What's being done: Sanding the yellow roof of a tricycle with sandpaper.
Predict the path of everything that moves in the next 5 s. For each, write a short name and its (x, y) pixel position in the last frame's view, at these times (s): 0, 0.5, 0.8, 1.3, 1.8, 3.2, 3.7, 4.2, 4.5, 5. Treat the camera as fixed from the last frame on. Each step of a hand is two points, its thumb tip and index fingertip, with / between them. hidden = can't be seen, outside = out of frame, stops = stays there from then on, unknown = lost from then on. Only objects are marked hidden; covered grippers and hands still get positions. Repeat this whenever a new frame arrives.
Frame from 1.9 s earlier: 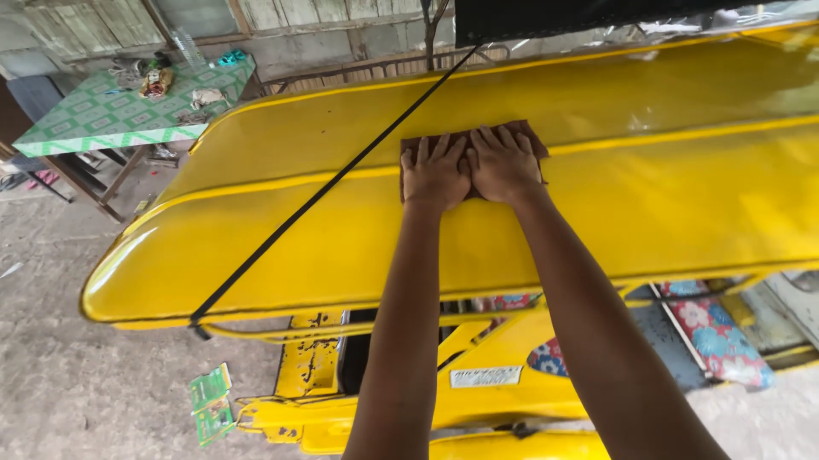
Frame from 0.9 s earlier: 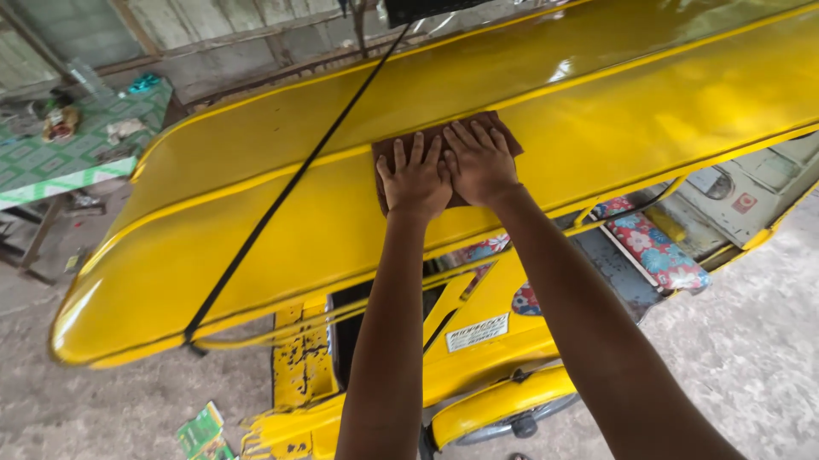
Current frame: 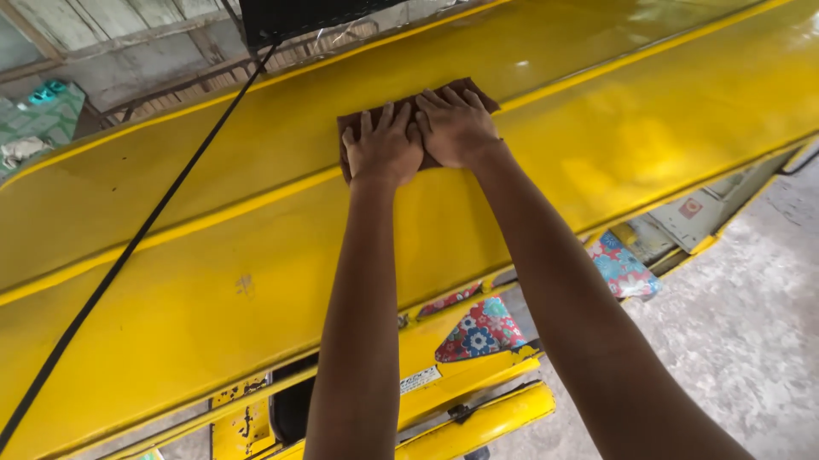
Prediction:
brown sandpaper sheet: (417, 130) (419, 260) (436, 272) (506, 136) (540, 109) (620, 106) (639, 87) (655, 145) (668, 172) (691, 78)
left hand: (413, 127)/(405, 101) (418, 273)/(416, 228) (431, 272)/(432, 241) (510, 136)/(500, 102) (547, 102)/(530, 79) (637, 95)/(617, 72) (656, 76)/(635, 56) (660, 150)/(650, 111) (676, 170)/(666, 132) (709, 75)/(690, 42)
right hand: (418, 120)/(422, 93) (428, 263)/(432, 219) (444, 264)/(452, 223) (515, 112)/(513, 96) (543, 89)/(538, 72) (634, 80)/(622, 62) (649, 67)/(634, 55) (672, 130)/(661, 98) (689, 158)/(681, 120) (706, 54)/(691, 34)

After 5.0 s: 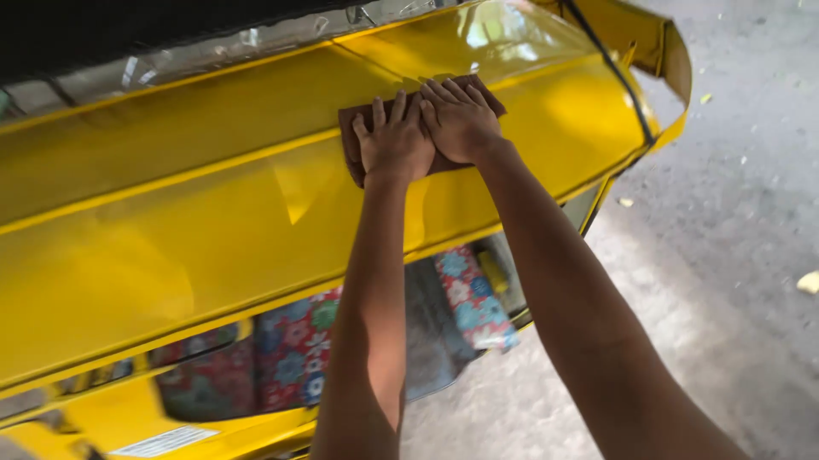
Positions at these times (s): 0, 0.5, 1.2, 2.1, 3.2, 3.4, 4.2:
brown sandpaper sheet: (421, 129) (442, 81) (516, 150) (535, 67) (443, 176) (426, 151) (386, 108)
left hand: (426, 128)/(417, 94) (438, 81)/(433, 58) (522, 147)/(515, 113) (545, 47)/(537, 33) (441, 177)/(433, 141) (426, 150)/(416, 116) (381, 100)/(373, 82)
right hand: (426, 107)/(425, 86) (444, 62)/(442, 46) (525, 135)/(524, 104) (545, 45)/(535, 37) (444, 161)/(442, 124) (427, 131)/(425, 104) (382, 88)/(381, 72)

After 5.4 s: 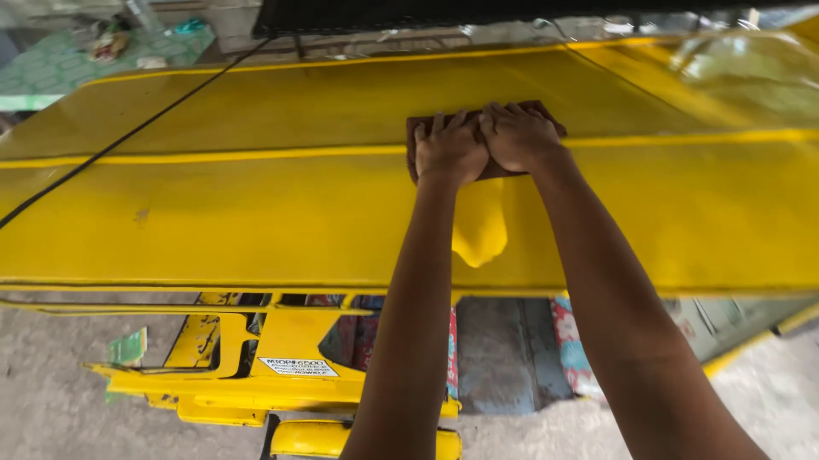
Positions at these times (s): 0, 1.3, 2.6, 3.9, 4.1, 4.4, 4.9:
brown sandpaper sheet: (484, 142) (366, 203) (274, 195) (212, 155) (214, 181) (214, 227) (282, 180)
left hand: (481, 132)/(477, 113) (357, 206)/(357, 171) (264, 195)/(266, 166) (197, 149)/(205, 127) (203, 185)/(211, 154) (213, 233)/(215, 195) (270, 186)/(283, 152)
right hand: (485, 121)/(489, 105) (363, 191)/(374, 158) (270, 188)/(286, 155) (205, 142)/(226, 126) (210, 174)/(230, 150) (212, 224)/(230, 190) (281, 170)/(301, 146)

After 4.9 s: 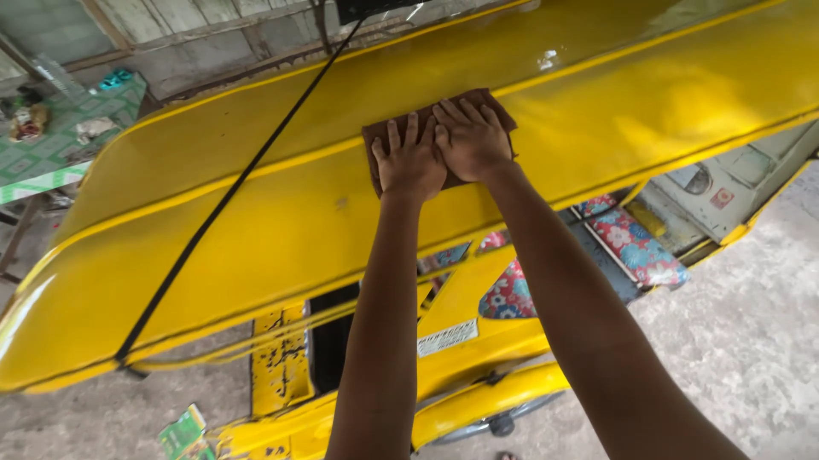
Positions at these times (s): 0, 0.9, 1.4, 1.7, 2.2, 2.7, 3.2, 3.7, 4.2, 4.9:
brown sandpaper sheet: (438, 142) (466, 129) (473, 208) (491, 154) (534, 82) (575, 131) (589, 162) (663, 67) (686, 55) (705, 121)
left hand: (438, 148)/(431, 116) (473, 127)/(464, 102) (479, 213)/(479, 174) (497, 156)/(496, 121) (538, 73)/(532, 54) (586, 130)/(579, 99) (598, 165)/(597, 131) (680, 57)/(663, 36) (707, 43)/(688, 27) (728, 117)/(723, 86)
right hand: (440, 130)/(440, 107) (473, 118)/(474, 93) (484, 202)/(494, 165) (501, 146)/(507, 115) (543, 64)/(541, 52) (584, 125)/(590, 94) (599, 156)/(608, 121) (678, 51)/(674, 32) (697, 43)/(694, 23) (723, 113)/(732, 79)

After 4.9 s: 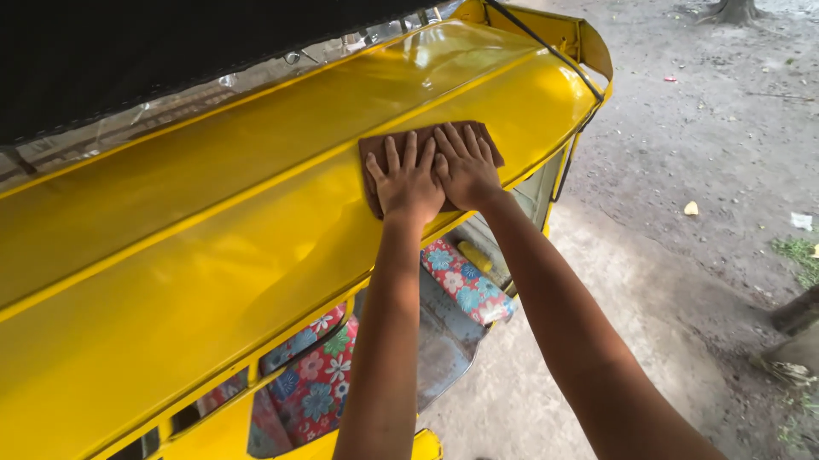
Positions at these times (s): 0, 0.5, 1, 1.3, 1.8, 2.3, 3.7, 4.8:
brown sandpaper sheet: (429, 169) (476, 86) (484, 71) (498, 90) (513, 113) (514, 62) (447, 155) (337, 129)
left hand: (438, 165)/(431, 139) (483, 79)/(473, 62) (494, 60)/(478, 51) (503, 89)/(495, 68) (520, 113)/(513, 88) (524, 53)/(512, 38) (454, 160)/(433, 135) (339, 127)/(317, 112)
right hand: (439, 160)/(439, 131) (481, 75)/(478, 57) (487, 61)/(482, 48) (504, 81)/(499, 60) (519, 105)/(517, 80) (520, 51)/(514, 34) (451, 148)/(435, 123) (331, 114)/(316, 105)

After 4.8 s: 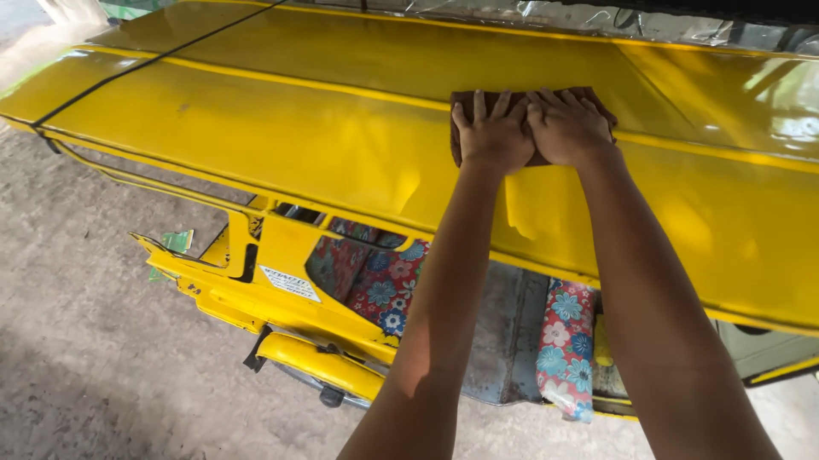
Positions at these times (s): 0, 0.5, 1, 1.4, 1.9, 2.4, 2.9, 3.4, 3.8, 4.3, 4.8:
brown sandpaper sheet: (530, 128) (426, 190) (379, 158) (343, 100) (324, 111) (271, 155) (286, 101) (292, 91) (254, 113) (241, 118) (253, 82)
left hand: (528, 127)/(526, 98) (420, 200)/(422, 159) (373, 163)/(374, 125) (335, 95)/(338, 73) (314, 114)/(318, 85) (264, 161)/(267, 126) (275, 99)/(281, 72) (280, 88)/(288, 67) (240, 117)/(250, 88) (228, 120)/(241, 92) (237, 77)/(252, 56)
right hand: (535, 108)/(536, 91) (424, 184)/(436, 149) (378, 149)/(386, 117) (337, 83)/(350, 69) (320, 99)/(331, 78) (269, 149)/(279, 118) (282, 87)/(297, 71) (287, 76)/(302, 64) (251, 105)/(269, 85) (238, 108)/(258, 89) (248, 66)/(272, 57)

